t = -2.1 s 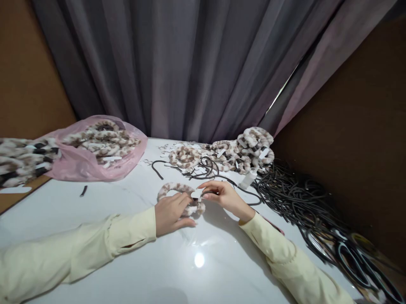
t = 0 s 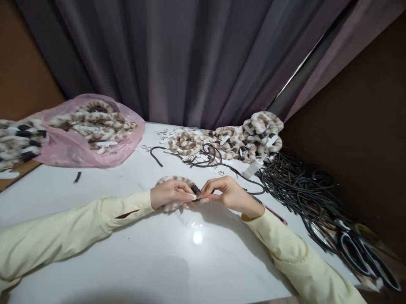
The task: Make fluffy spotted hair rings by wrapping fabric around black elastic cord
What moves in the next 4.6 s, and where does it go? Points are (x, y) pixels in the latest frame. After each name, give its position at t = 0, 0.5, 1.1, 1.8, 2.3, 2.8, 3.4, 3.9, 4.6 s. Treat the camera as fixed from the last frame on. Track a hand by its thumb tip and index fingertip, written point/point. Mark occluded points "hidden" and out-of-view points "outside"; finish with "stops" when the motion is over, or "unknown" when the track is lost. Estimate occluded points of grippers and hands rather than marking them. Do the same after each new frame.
black elastic cord: (208, 197) (214, 192) (232, 187) (229, 188) (205, 184) (197, 191) (203, 184) (220, 188) (212, 193)
left hand: (196, 198)/(193, 198) (197, 195)/(192, 198) (198, 188)/(189, 197) (195, 199)/(192, 197) (194, 203)/(190, 203) (193, 200)/(195, 193) (192, 213)/(200, 210) (194, 209)/(196, 201) (196, 193)/(194, 186)
right hand: (201, 200)/(203, 201) (197, 197)/(202, 199) (195, 195)/(195, 197) (203, 190)/(197, 194) (206, 189)/(194, 197) (206, 191)/(189, 188) (207, 180)/(202, 178) (228, 160)/(223, 154) (207, 197)/(193, 196)

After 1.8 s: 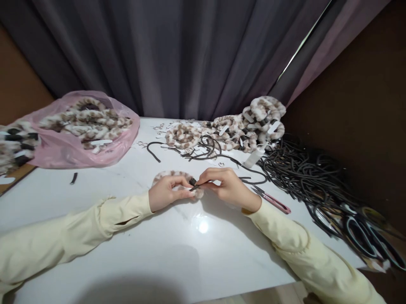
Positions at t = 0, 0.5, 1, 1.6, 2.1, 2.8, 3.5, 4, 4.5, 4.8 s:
black elastic cord: (228, 180) (203, 178) (195, 185) (202, 178) (218, 181) (212, 186) (214, 171) (220, 173) (214, 173) (217, 175)
left hand: (195, 193)/(191, 191) (194, 197)/(190, 197) (193, 194)/(195, 187) (192, 207)/(201, 204) (194, 203)/(196, 195) (195, 187)/(193, 180) (188, 196)/(195, 194) (187, 193)/(191, 187) (185, 202)/(201, 199) (185, 202)/(198, 197)
right hand: (202, 184)/(196, 188) (205, 182)/(194, 191) (206, 184)/(188, 183) (207, 173)/(201, 171) (227, 151)/(221, 145) (207, 190)/(193, 190) (209, 191)/(201, 191) (211, 193)/(197, 189) (203, 188)/(198, 191) (207, 192)/(198, 191)

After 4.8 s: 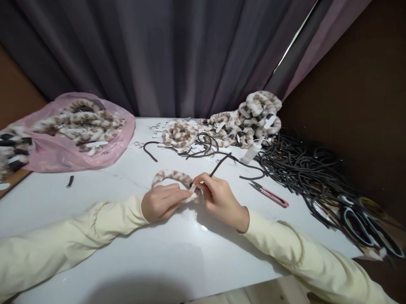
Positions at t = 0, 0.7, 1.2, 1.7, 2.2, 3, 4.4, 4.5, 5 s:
fluffy spotted hair ring: (175, 182) (177, 183) (178, 182) (176, 183) (180, 183) (175, 179) (173, 170) (174, 169) (172, 188)
black elastic cord: (214, 171) (221, 218) (223, 171) (208, 170) (206, 175) (197, 182) (254, 153) (253, 157) (230, 198)
left hand: (182, 200)/(195, 195) (179, 198)/(182, 200) (181, 200)/(188, 202) (181, 205)/(192, 207) (182, 203)/(193, 205) (192, 199)/(192, 194) (193, 177)/(190, 180) (193, 172)/(191, 176) (192, 185)/(189, 188)
right hand: (205, 190)/(195, 189) (198, 204)/(190, 197) (201, 187)/(195, 189) (193, 195)/(190, 196) (197, 201)/(190, 198) (192, 200)/(191, 201) (235, 140)/(227, 143) (228, 146)/(223, 151) (197, 187)/(193, 191)

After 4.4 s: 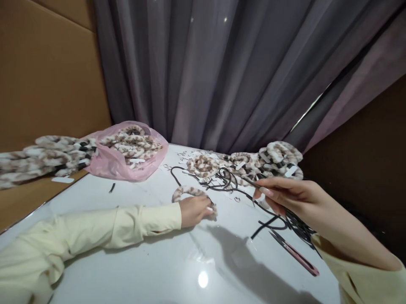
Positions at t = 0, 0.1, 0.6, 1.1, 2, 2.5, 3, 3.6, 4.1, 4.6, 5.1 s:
fluffy spotted hair ring: (193, 198) (195, 197) (192, 216) (194, 213) (194, 212) (193, 208) (195, 213) (194, 207) (189, 213) (193, 218) (193, 219)
black elastic cord: (279, 203) (278, 207) (251, 243) (212, 222) (212, 219) (211, 221) (211, 223) (211, 213) (221, 210) (235, 211) (222, 207)
left hand: (212, 210)/(207, 212) (212, 205)/(210, 208) (213, 219)/(207, 221) (216, 216)/(206, 223) (213, 224)/(204, 220) (212, 226)/(204, 225) (201, 235)/(204, 244) (208, 220)/(203, 221) (199, 208)/(199, 205) (205, 211)/(203, 206) (198, 214)/(204, 204)
right hand: (263, 188)/(252, 187) (257, 192)/(248, 193) (218, 222)/(213, 225) (216, 221)/(209, 228) (223, 217)/(211, 223) (224, 217)/(210, 222) (215, 220)/(208, 221) (224, 218)/(211, 215) (214, 230)/(203, 211) (205, 216)/(201, 216) (207, 215)/(215, 206)

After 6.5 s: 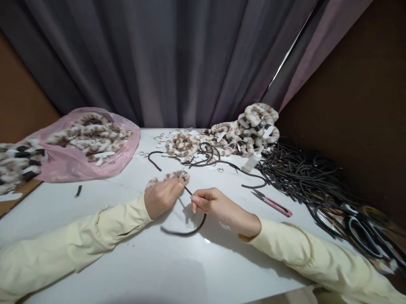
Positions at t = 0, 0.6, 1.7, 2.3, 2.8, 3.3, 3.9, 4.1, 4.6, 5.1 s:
fluffy spotted hair ring: (169, 180) (183, 196) (172, 199) (170, 202) (174, 203) (177, 203) (186, 194) (186, 194) (183, 198) (184, 197)
black elastic cord: (202, 223) (220, 216) (222, 185) (204, 186) (206, 187) (208, 187) (187, 197) (187, 200) (192, 220) (196, 217)
left hand: (180, 191)/(184, 185) (188, 203)/(195, 206) (187, 186)/(179, 192) (179, 187)/(176, 185) (179, 189)/(178, 181) (184, 184)/(181, 188) (179, 199)/(185, 191) (175, 201)/(186, 192) (180, 204)/(192, 201) (185, 200)/(192, 199)
right hand: (190, 196)/(196, 211) (196, 186)/(204, 201) (199, 195)/(187, 197) (189, 204)/(183, 188) (193, 207)/(186, 194) (187, 202)/(187, 198) (184, 202)/(192, 224) (186, 207)/(196, 220) (200, 201)/(191, 200) (202, 197)/(194, 203)

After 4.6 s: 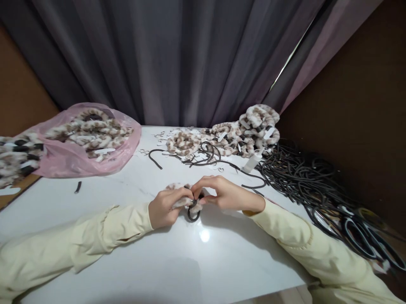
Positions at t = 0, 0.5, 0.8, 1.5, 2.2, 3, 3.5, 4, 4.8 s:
fluffy spotted hair ring: (184, 196) (184, 196) (184, 196) (184, 191) (175, 189) (178, 178) (177, 175) (183, 189) (193, 187)
black elastic cord: (193, 219) (196, 215) (197, 211) (203, 199) (185, 187) (204, 224) (192, 192) (208, 238) (209, 238)
left hand: (181, 202)/(193, 200) (186, 198)/(192, 198) (187, 194)/(190, 195) (183, 196)/(193, 194) (183, 179)/(180, 183) (184, 195)/(193, 186) (176, 193)/(189, 185) (180, 208)/(193, 206) (184, 203)/(197, 200)
right hand: (201, 200)/(192, 198) (203, 196)/(194, 201) (196, 198)/(194, 198) (197, 187)/(191, 187) (195, 199)/(188, 190) (190, 194)/(196, 209) (200, 195)/(197, 200) (195, 205)/(197, 197) (203, 201)/(194, 200)

